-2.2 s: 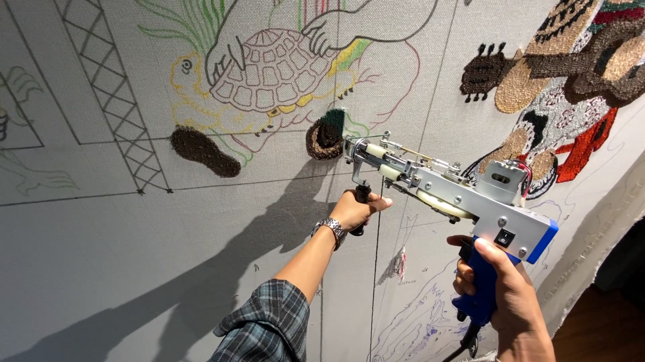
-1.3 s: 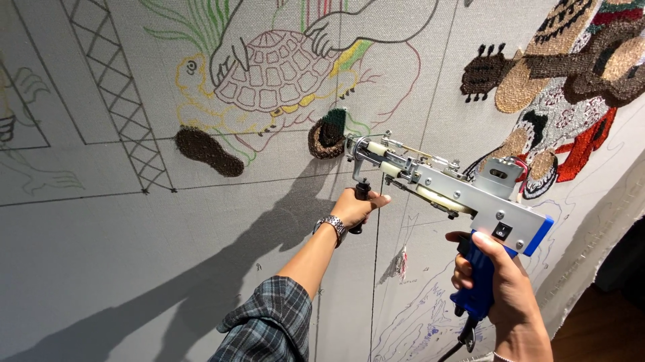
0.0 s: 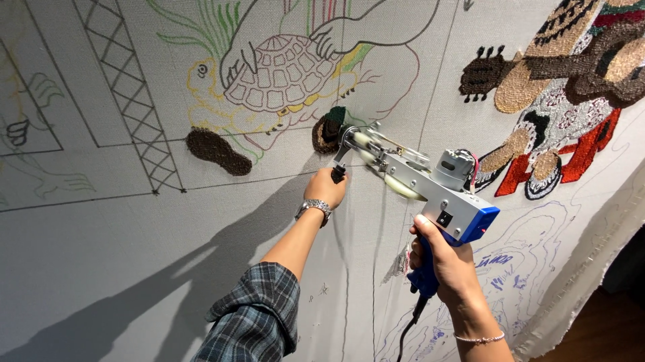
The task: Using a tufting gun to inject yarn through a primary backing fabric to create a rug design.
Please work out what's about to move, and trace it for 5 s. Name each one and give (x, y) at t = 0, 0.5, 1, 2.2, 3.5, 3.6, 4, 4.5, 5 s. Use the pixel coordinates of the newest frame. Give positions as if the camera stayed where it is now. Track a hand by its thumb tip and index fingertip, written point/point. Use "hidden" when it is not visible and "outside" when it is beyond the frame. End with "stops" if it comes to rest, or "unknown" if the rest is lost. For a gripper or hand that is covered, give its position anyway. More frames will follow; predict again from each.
silver and blue tufting gun: (428, 196) (431, 194) (433, 186) (436, 186) (486, 200) (486, 200) (471, 201) (467, 200) (442, 199)
dark green yarn strand: (377, 246) (380, 241) (384, 237) (384, 237) (402, 240) (397, 241) (393, 248) (390, 250) (384, 246)
left hand: (347, 175)/(343, 183) (346, 173)/(340, 181) (346, 167)/(341, 170) (346, 162)/(341, 166) (408, 192)/(400, 194) (407, 193)/(399, 194) (399, 204)/(391, 206) (397, 203)/(389, 206) (374, 181)/(367, 188)
right hand: (420, 219)/(417, 231) (420, 217)/(415, 227) (423, 211)/(415, 221) (425, 211)/(417, 223) (500, 238)/(466, 234) (500, 239)/(466, 235) (487, 238)/(456, 238) (482, 237)/(452, 239) (441, 228)/(431, 229)

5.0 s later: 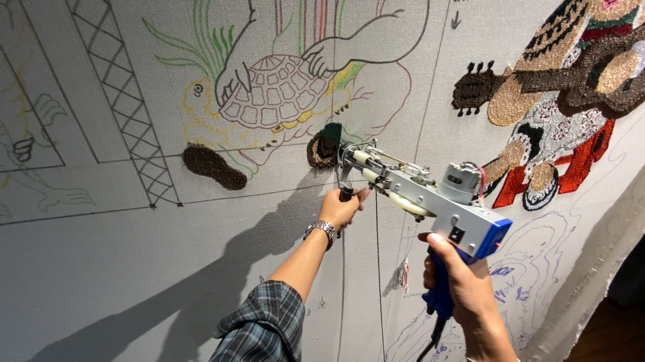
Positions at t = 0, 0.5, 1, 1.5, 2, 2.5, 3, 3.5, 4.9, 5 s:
silver and blue tufting gun: (436, 209) (422, 206) (421, 206) (426, 203) (428, 201) (430, 198) (433, 196) (435, 198) (463, 214) (462, 214)
dark green yarn strand: (380, 256) (370, 253) (376, 251) (385, 251) (379, 249) (376, 246) (384, 245) (388, 241) (388, 261) (387, 261)
left hand: (370, 192)/(363, 199) (344, 187)/(336, 195) (343, 183)/(335, 191) (343, 180)/(335, 185) (345, 177)/(337, 183) (345, 174)/(338, 180) (346, 171)/(340, 179) (348, 169)/(342, 174) (396, 206)/(391, 212) (396, 206)/(390, 212)
right hand: (434, 238)/(425, 240) (412, 234)/(407, 244) (412, 232)/(407, 243) (413, 230)/(405, 241) (416, 228)/(406, 238) (419, 225)/(410, 236) (422, 223)/(412, 235) (424, 225)/(414, 236) (477, 252)/(449, 255) (476, 252)/(449, 255)

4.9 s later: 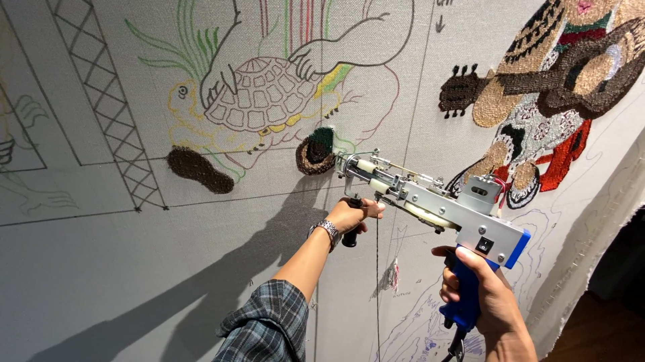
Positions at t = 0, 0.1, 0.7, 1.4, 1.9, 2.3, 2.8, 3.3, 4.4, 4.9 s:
silver and blue tufting gun: (448, 212) (448, 212) (456, 215) (449, 209) (444, 208) (443, 206) (424, 192) (421, 198) stops
left hand: (384, 206)/(379, 213) (383, 206)/(378, 212) (384, 207)/(379, 210) (382, 205)/(377, 208) (380, 201)/(374, 206) (378, 200)/(372, 208) (353, 191)/(343, 196) (333, 190)/(324, 191) (327, 186)/(321, 187) (328, 185)/(320, 184)
right hand: (463, 250)/(436, 253) (462, 250)/(436, 253) (466, 252)/(439, 255) (462, 248)/(436, 252) (456, 245)/(433, 250) (452, 242)/(430, 246) (425, 223)/(413, 229) (417, 226)/(406, 235) stops

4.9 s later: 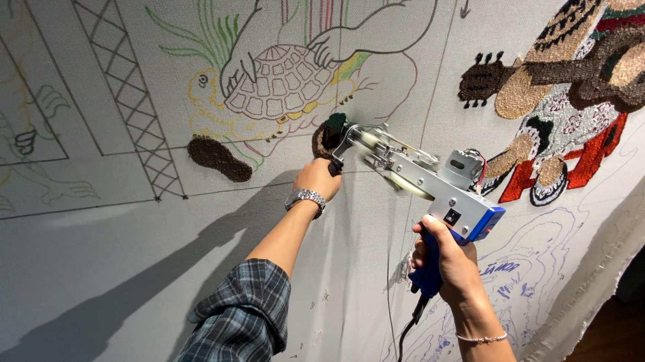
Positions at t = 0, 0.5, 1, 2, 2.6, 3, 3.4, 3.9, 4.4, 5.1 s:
silver and blue tufting gun: (435, 192) (436, 191) (437, 190) (441, 190) (480, 213) (475, 219) (473, 225) stops
dark green yarn strand: (389, 246) (374, 244) (380, 242) (390, 243) (401, 252) (400, 259) (392, 264) stops
left hand: (341, 176)/(332, 175) (341, 173)/(334, 170) (340, 172)/(332, 167) (346, 167)/(339, 163) (380, 187)/(370, 200) (352, 165)/(346, 158) (346, 149)/(341, 148) (345, 154)/(339, 154) (341, 143)/(336, 144) (347, 177)/(341, 178)
right hand: (427, 219)/(417, 231) (429, 217)/(419, 230) (429, 216)/(419, 229) (436, 219)/(421, 224) (489, 252)/(457, 240) (484, 256)/(457, 247) (485, 260)/(458, 253) stops

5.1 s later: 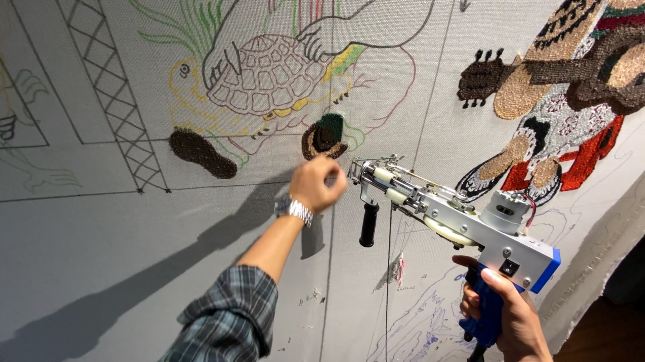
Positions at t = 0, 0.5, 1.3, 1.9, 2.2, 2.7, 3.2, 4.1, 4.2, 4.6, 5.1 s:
silver and blue tufting gun: (474, 231) (469, 257) (405, 319) (421, 324) (353, 280) (292, 258) (320, 286) (360, 270) (366, 273) (406, 275) (467, 233)
dark green yarn strand: (388, 271) (371, 312) outside outside (355, 331) (298, 298) (464, 260) (316, 335) (299, 332) (315, 336) (346, 292)
left hand: (343, 175)/(337, 176) (387, 252)/(381, 239) (327, 316)/(330, 316) (337, 323)/(350, 319) (295, 288)/(289, 299) (252, 270)/(242, 288) (272, 288)/(272, 301) (290, 277)/(298, 275) (296, 275)/(305, 273) (321, 271)/(330, 269) (368, 222)/(369, 230)
right hand: (486, 270)/(458, 259) (490, 296)/(463, 281) outside/(405, 352) outside/(350, 350) outside outside (628, 226)/(607, 229) outside/(402, 323) outside/(388, 321) (411, 319)/(406, 316) (462, 275)/(454, 281)

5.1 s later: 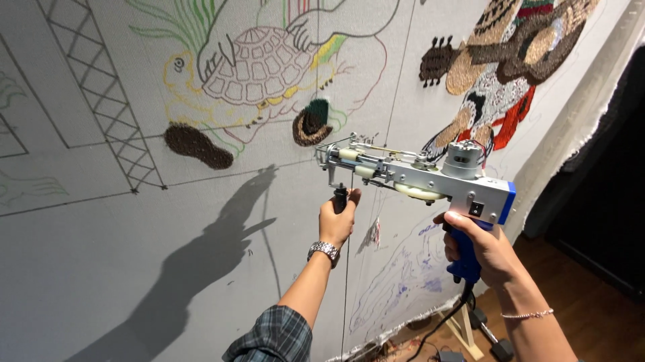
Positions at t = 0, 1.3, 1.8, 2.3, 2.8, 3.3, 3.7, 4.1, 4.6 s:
silver and blue tufting gun: (443, 186) (438, 170) (420, 170) (420, 170) (422, 169) (423, 166) (428, 165) stops
dark green yarn strand: (348, 256) (364, 233) (359, 225) (361, 222) (364, 221) (363, 215) (366, 216) (389, 205) (381, 209)
left hand: (359, 192)/(358, 200) (366, 175)/(361, 180) (347, 168)/(341, 180) (344, 168)/(337, 179) (345, 166)/(338, 178) (344, 163)/(338, 177) (345, 161)/(339, 176) stops
right hand: (448, 217)/(440, 225) (439, 194)/(434, 202) (417, 194)/(418, 203) (416, 193)/(417, 204) (419, 192)/(418, 203) (420, 190)/(417, 203) (423, 188)/(419, 201) stops

